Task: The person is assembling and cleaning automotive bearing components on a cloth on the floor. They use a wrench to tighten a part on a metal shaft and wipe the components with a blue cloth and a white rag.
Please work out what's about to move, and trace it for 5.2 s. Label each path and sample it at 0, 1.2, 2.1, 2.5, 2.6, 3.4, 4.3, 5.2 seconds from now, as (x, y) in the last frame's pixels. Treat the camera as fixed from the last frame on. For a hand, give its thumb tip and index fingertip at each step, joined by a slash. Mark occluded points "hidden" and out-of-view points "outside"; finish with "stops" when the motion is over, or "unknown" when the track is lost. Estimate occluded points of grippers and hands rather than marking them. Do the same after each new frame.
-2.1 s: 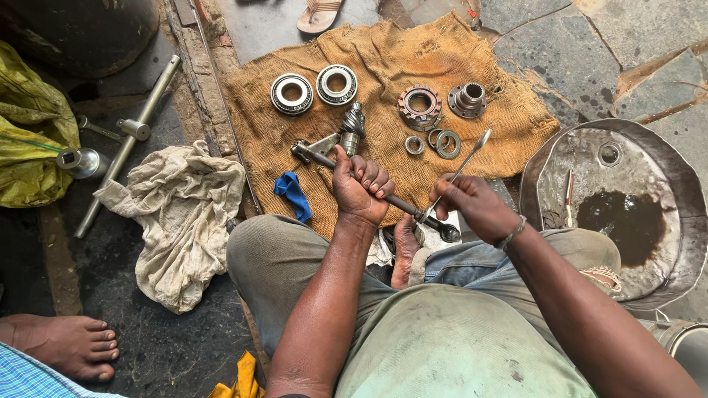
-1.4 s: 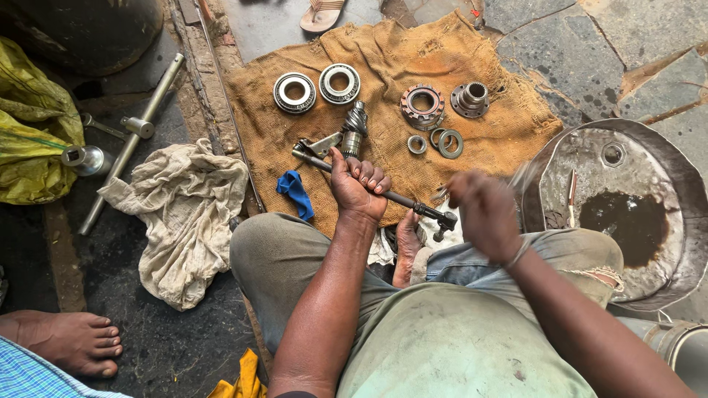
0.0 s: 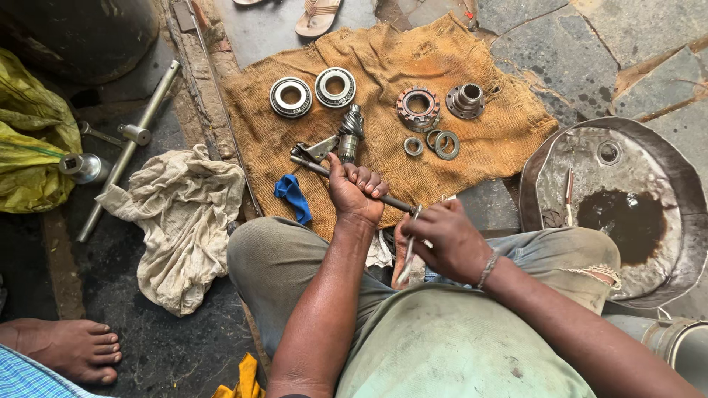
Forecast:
metal tie rod with ball joint: (371, 192) (378, 195) (374, 196) (373, 196) (374, 197) (376, 203) (419, 202) (402, 185)
silver open-ended wrench: (410, 245) (450, 184) (453, 185) (453, 193) (453, 194) (441, 209) (438, 201) (486, 184)
left hand: (325, 153)/(350, 180) (333, 147)/(356, 179) (333, 151)/(354, 180) (344, 151)/(359, 177) (344, 151)/(359, 176) (347, 153)/(358, 181) (386, 172)/(389, 177) (394, 174)/(411, 178)
right hand: (411, 243)/(407, 236) (448, 180)/(439, 194) (437, 196)/(430, 208) (437, 200)/(432, 212) (436, 200)/(431, 212) (432, 210)/(422, 221) (431, 213)/(420, 214) (485, 191)/(475, 195)

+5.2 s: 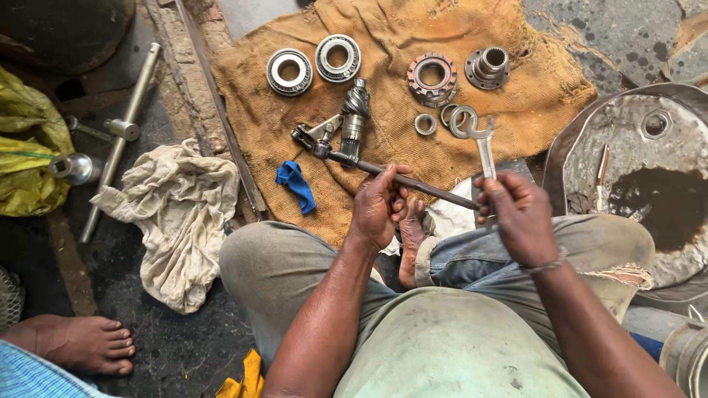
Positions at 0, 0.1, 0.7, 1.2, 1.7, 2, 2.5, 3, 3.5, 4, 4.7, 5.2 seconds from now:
metal tie rod with ball joint: (398, 178) (401, 177) (401, 160) (358, 155) (225, 179) (224, 169) (240, 166) (315, 132) (405, 175) (441, 176) (368, 191) (364, 196)
silver open-ended wrench: (489, 177) (499, 175) (512, 174) (388, 183) (384, 161) (331, 159) (374, 158) (440, 156) (467, 167) (459, 188) (410, 203) (402, 211)
small blue cloth: (294, 185) (294, 185) (294, 185) (294, 185) (294, 185) (294, 185) (296, 164) (432, 162) (408, 220) (390, 184) (378, 221) (345, 208)
left hand: (389, 166)/(408, 169) (391, 168)/(411, 169) (369, 155)/(401, 151) (325, 162)/(358, 146) (203, 191)/(233, 168) (191, 203)/(223, 166) (191, 205)/(235, 166) (258, 135)/(318, 117) (383, 148)/(423, 174) (373, 159)/(369, 142) (365, 174)/(369, 177) (312, 176)/(335, 168)
right hand: (487, 185)/(477, 188) (497, 182)/(487, 186) (488, 182)/(494, 187) (382, 192)/(380, 184) (376, 161)/(375, 177) (320, 169)/(325, 168) (316, 162)/(320, 164) (423, 174)/(433, 182) (444, 187)/(466, 170) (444, 198)/(449, 205) (388, 218)/(401, 219) (378, 225)/(390, 224)

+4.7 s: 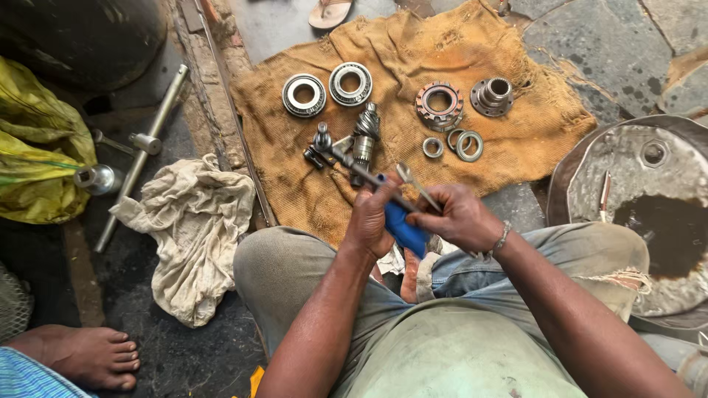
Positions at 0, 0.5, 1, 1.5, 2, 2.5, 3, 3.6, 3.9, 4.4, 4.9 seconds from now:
metal tie rod with ball joint: (393, 195) (389, 199) (359, 196) (354, 188) stops
silver open-ended wrench: (436, 207) (427, 215) (492, 194) (495, 220) (500, 227) (489, 220) (477, 215) (491, 219) (478, 217) stops
small blue cloth: (403, 224) (373, 206) (372, 208) (371, 197) (370, 194) stops
small hex nut: hidden hidden hidden hidden (472, 219) (464, 213) (453, 206) (461, 206) (451, 206) stops
left hand: (391, 177)/(394, 181) (339, 176)/(361, 169) (310, 161)/(334, 181) (305, 154)/(328, 175) stops
right hand: (412, 222)/(426, 223) (402, 228)/(415, 228) (482, 195)/(475, 188) (482, 224)/(471, 211) (480, 226)/(469, 208) (466, 223)/(468, 208) (455, 214)/(459, 201) (473, 206)/(464, 202) (457, 206)/(449, 200) (459, 205)/(451, 197) (451, 211)/(449, 196)

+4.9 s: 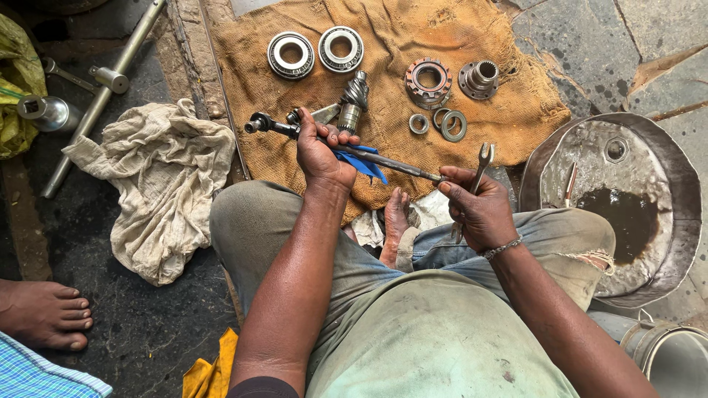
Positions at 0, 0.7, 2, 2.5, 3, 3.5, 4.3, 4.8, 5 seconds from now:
silver open-ended wrench: (471, 193) (460, 200) (457, 199) (459, 200) (456, 202) (458, 201) (458, 202) (469, 199) (472, 207)
right hand: (444, 186)/(443, 172) (448, 178)/(437, 199) (442, 184)/(434, 194) (441, 190)/(439, 194) (445, 181)/(437, 196) (446, 190)/(440, 191) (445, 186)/(440, 193) (474, 181)/(456, 181) (478, 185)/(465, 182)

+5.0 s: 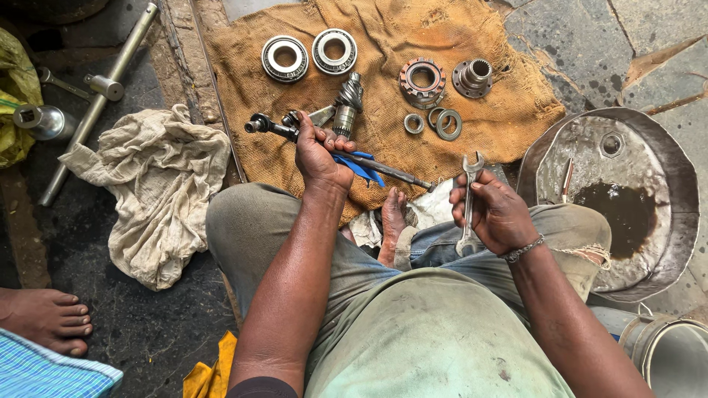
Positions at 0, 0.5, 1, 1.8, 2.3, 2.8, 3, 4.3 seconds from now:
silver open-ended wrench: (469, 205) (456, 194) (503, 211) (447, 196) (428, 210) (470, 178) (479, 166) (430, 222)
right hand: (475, 182)/(461, 179) (460, 190)/(451, 186) (501, 184)/(492, 181) (440, 196)/(434, 193) (440, 202)/(430, 202) (455, 190)/(445, 183) (458, 188)/(441, 182) (425, 221)/(421, 225)

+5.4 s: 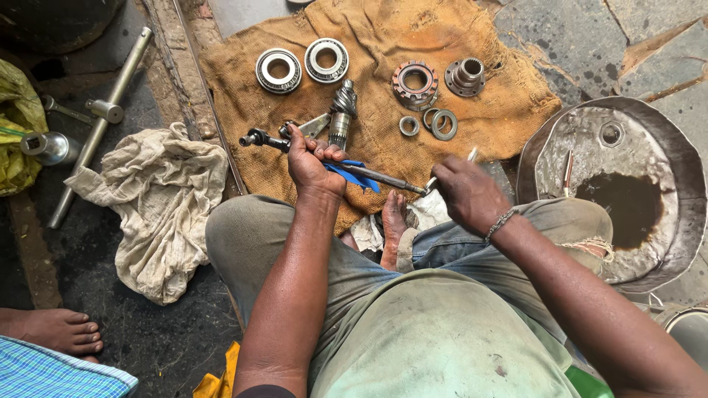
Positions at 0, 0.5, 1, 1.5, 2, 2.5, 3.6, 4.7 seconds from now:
silver open-ended wrench: (450, 172) (426, 209) (452, 166) (437, 183) (419, 212) (455, 169) (419, 227) (450, 177)
right hand: (434, 183)/(436, 179) (421, 212)/(423, 220) (439, 179)/(438, 174) (432, 191)/(435, 187) (416, 214)/(422, 225) (441, 185)/(443, 178) (415, 214)/(415, 227) (437, 189)/(440, 186)

